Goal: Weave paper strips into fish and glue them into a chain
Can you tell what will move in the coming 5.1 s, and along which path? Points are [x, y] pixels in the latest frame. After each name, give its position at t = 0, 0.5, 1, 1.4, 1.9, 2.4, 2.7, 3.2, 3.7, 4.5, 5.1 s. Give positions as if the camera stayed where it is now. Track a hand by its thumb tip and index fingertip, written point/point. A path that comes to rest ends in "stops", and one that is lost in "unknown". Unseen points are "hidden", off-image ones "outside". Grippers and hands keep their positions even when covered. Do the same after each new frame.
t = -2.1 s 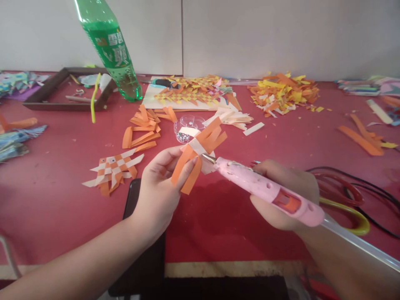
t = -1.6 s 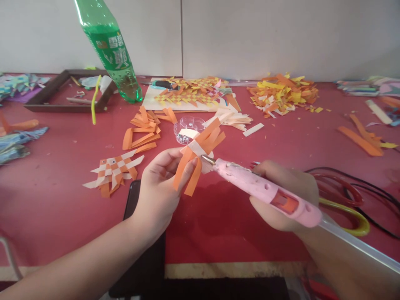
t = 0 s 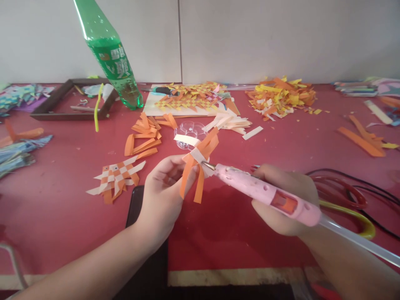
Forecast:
pink hot glue gun: [267, 193] [266, 194] [265, 145] [247, 154] [243, 153] stops
half-woven orange and cream paper fish: [199, 157] [198, 157] [188, 151] [205, 161] [221, 174] [224, 182] [221, 184] [221, 178] [226, 171] [230, 186] [234, 189]
left hand: [199, 164]/[195, 165] [199, 164]/[194, 164] [185, 156]/[177, 154] [203, 167]/[196, 166] [221, 184]/[214, 177] [231, 192]/[222, 183] [230, 194]/[217, 184] [231, 190]/[218, 172] [221, 182]/[218, 172] [229, 194]/[225, 194] [228, 190]/[223, 193]
right hand: [255, 189]/[262, 193] [257, 189]/[262, 192] [257, 157]/[269, 158] [252, 161]/[260, 159] [245, 181]/[244, 187] [248, 184]/[247, 198] [244, 186]/[260, 194] [244, 179]/[266, 185] [246, 174]/[271, 178] [228, 199]/[234, 192] [238, 197]/[240, 200]

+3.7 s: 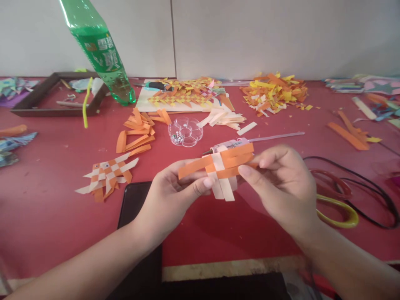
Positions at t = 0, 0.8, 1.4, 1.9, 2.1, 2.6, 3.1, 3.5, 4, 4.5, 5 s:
half-woven orange and cream paper fish: [219, 166] [223, 180] [226, 183] [225, 178] [226, 178] [225, 181] [222, 184] [220, 172] [222, 179] [219, 174] [216, 170]
left hand: [214, 176]/[211, 167] [222, 188]/[218, 188] [221, 185]/[217, 188] [218, 178]/[213, 184] [219, 179]/[213, 184] [224, 186]/[222, 181] [217, 179]/[218, 191] [218, 176]/[221, 184] [226, 189]/[235, 186] [214, 173]/[227, 182] [214, 172]/[218, 175]
right hand: [239, 168]/[263, 171] [222, 194]/[227, 186] [230, 191]/[232, 193] [232, 171]/[243, 170] [237, 175]/[252, 180] [232, 178]/[249, 178] [233, 174]/[243, 165] [233, 172]/[240, 154] [233, 172]/[238, 172] [224, 191]/[219, 197] [240, 187]/[237, 176]

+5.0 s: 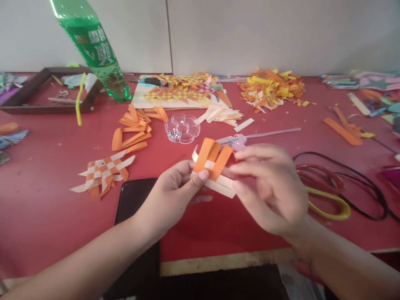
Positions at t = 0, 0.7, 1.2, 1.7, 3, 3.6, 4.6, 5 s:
pink hot glue gun: [235, 142] [237, 141] [284, 128] [267, 175] [253, 177] [249, 178] stops
half-woven orange and cream paper fish: [212, 166] [200, 157] [197, 157] [191, 153] [190, 152] [188, 150] stops
left hand: [210, 168]/[214, 171] [194, 158]/[198, 163] [191, 157]/[196, 160] [189, 155]/[197, 157] [189, 157]/[196, 152] [183, 153]/[192, 150] [183, 152]/[192, 164] [183, 153]/[193, 159]
right hand: [236, 182]/[233, 171] [246, 154]/[246, 143] [264, 144]/[266, 150] [239, 173]/[226, 164] [245, 175]/[245, 179] [244, 177]/[247, 183] [244, 179]/[255, 188] [246, 177]/[256, 188]

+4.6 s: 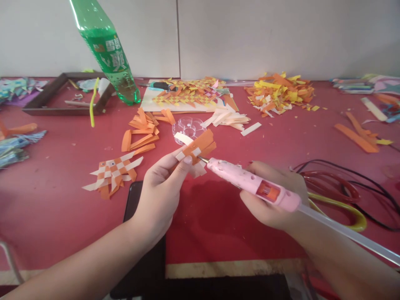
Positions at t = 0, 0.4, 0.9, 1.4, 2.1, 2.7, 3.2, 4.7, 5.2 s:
pink hot glue gun: [254, 183] [255, 184] [257, 183] [256, 180] [254, 143] [245, 141] stops
half-woven orange and cream paper fish: [196, 152] [196, 152] [195, 151] [193, 151] [208, 161] [222, 177] [224, 181] [227, 197] [221, 194]
left hand: [192, 155]/[201, 167] [192, 156]/[201, 162] [191, 155]/[200, 166] [189, 153]/[200, 158] [200, 160]/[207, 157] [217, 175]/[224, 185] [221, 178]/[230, 179] [226, 187]/[231, 203] [220, 179]/[226, 194]
right hand: [252, 184]/[264, 194] [254, 182]/[265, 194] [252, 181]/[263, 193] [255, 182]/[266, 193] [255, 149]/[279, 167] [258, 148]/[255, 147] [239, 164]/[237, 171] [234, 174]/[225, 178] [235, 189]/[226, 194]

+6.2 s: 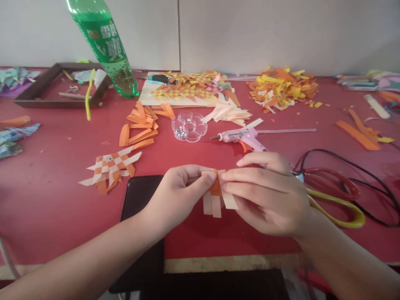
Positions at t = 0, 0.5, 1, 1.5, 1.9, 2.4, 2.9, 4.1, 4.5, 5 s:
pink hot glue gun: [245, 137] [245, 137] [245, 137] [245, 137] [245, 137] [245, 137] [245, 137] [245, 137] [245, 138] [294, 162]
half-woven orange and cream paper fish: [219, 188] [218, 189] [219, 180] [223, 168] [225, 174] [225, 177] [222, 177] [225, 173] [217, 164] [204, 154]
left hand: [220, 171]/[229, 179] [219, 170]/[227, 178] [220, 167]/[214, 171] [216, 165]/[209, 168] [220, 169]/[219, 171] [224, 174]/[221, 181] [222, 172]/[215, 182] [220, 179]/[219, 175] [211, 166]/[211, 163] [199, 155]/[198, 155]
right hand: [232, 189]/[224, 189] [236, 192]/[226, 195] [256, 201]/[249, 185] [238, 171]/[238, 178] [239, 169]/[241, 173] [230, 181]/[235, 180] [231, 180]/[235, 171] [251, 173]/[238, 168] [259, 151]/[259, 153] [254, 165]/[257, 153]

